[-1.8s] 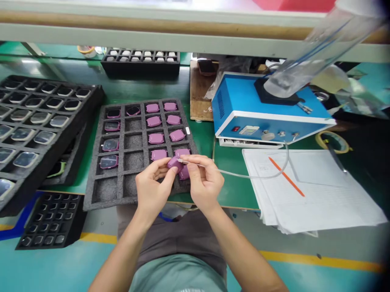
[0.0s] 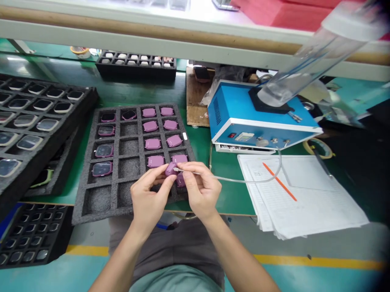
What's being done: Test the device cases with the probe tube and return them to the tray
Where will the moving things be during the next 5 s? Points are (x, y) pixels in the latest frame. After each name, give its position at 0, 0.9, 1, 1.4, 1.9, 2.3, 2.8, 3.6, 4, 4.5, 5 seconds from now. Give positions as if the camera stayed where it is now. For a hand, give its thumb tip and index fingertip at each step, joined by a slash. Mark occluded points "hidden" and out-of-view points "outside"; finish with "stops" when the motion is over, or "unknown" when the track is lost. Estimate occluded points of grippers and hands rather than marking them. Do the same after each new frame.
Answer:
clear probe tube: (244, 182) (244, 181) (242, 184) (236, 187) (239, 186) (240, 179) (240, 177) (240, 178) (238, 178) (253, 189) (254, 189)
purple device case: (172, 169) (171, 170) (172, 172) (172, 174) (171, 173) (170, 169) (169, 168) (169, 169) (169, 168) (168, 176) (165, 186)
left hand: (174, 175)/(171, 165) (173, 175)/(170, 166) (172, 177)/(172, 169) (173, 181)/(171, 171) (172, 179)/(171, 170) (172, 175)/(169, 165) (173, 173)/(167, 163) (173, 175)/(169, 164) (173, 174)/(167, 164) (166, 177)/(174, 168) (162, 197)/(168, 181)
right hand: (185, 172)/(180, 172) (185, 171)/(178, 172) (185, 174)/(179, 173) (183, 178)/(178, 177) (183, 176)/(179, 176) (184, 169)/(178, 169) (184, 168)/(177, 168) (184, 169)/(177, 169) (184, 169)/(177, 169) (194, 169)/(188, 170) (190, 173)/(186, 173)

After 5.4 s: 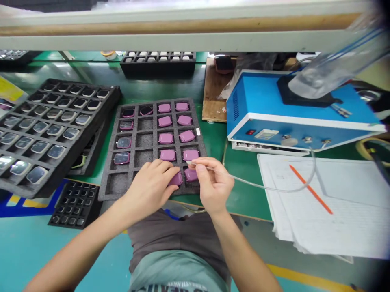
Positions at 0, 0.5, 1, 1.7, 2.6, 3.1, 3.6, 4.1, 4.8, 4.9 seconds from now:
clear probe tube: (266, 188) (271, 185) (265, 188) (258, 186) (254, 184) (253, 183) (253, 183) stops
purple device case: (175, 178) (168, 175) stops
purple device case: (146, 109) (146, 109) (152, 111) (184, 159) stops
left hand: (174, 184)/(177, 172) (166, 158)/(168, 147) (157, 116)/(157, 114) (188, 165)/(183, 154) (186, 167)/(183, 154) stops

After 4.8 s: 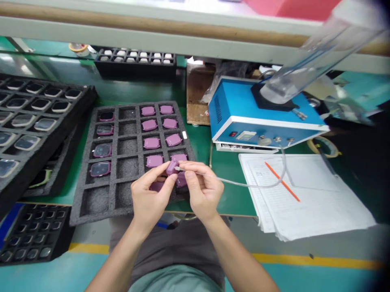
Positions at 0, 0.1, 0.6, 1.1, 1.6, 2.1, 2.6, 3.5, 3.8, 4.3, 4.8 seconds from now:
clear probe tube: (246, 186) (244, 184) (243, 181) (243, 181) (243, 181) (243, 180) (245, 184) (243, 182) (252, 193) (247, 195) (253, 195)
purple device case: (172, 167) (171, 167) (170, 166) (170, 165) (170, 165) (170, 165) (172, 168) (169, 167) (132, 184) (124, 196) (124, 196)
purple device case: (100, 169) (100, 169) (100, 169) (100, 169) (100, 169) (100, 169) (100, 169) (100, 169) (100, 169) (94, 174) (118, 172)
left hand: (175, 175)/(171, 163) (173, 174)/(169, 162) (173, 172)/(166, 159) (173, 172)/(166, 159) (173, 173)/(166, 160) (173, 172)/(167, 160) (174, 175)/(169, 162) (174, 173)/(168, 160) (131, 182)/(140, 172) (92, 172)/(103, 165) (122, 170)/(122, 162)

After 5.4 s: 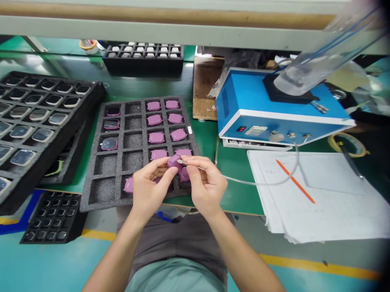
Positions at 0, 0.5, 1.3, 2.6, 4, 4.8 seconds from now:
clear probe tube: (253, 183) (249, 183) (248, 182) (248, 176) stops

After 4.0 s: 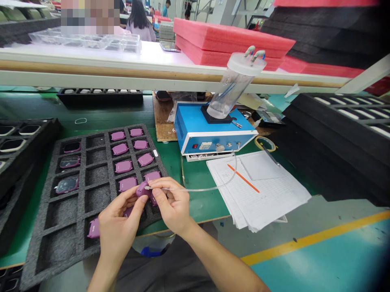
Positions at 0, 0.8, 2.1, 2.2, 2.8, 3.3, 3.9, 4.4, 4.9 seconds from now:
clear probe tube: (205, 190) (204, 190) (204, 192) (207, 196) (208, 194) (210, 199) (205, 197) stops
purple device case: (144, 190) (144, 191) (143, 191) (144, 192) (101, 199) stops
purple device case: (67, 184) (67, 184) (67, 184) (67, 184) (65, 191) (84, 185) (142, 193) stops
left hand: (146, 196)/(142, 188) (147, 196)/(143, 189) (148, 198)/(145, 189) (144, 199)/(142, 191) (78, 198)/(88, 184) (84, 186)/(90, 179) (145, 198)/(143, 190) stops
right hand: (155, 189)/(149, 189) (156, 190)/(149, 190) (156, 191)/(150, 191) (158, 193)/(152, 195) (161, 193)/(163, 189) (159, 194)/(157, 194) (158, 193)/(152, 192) stops

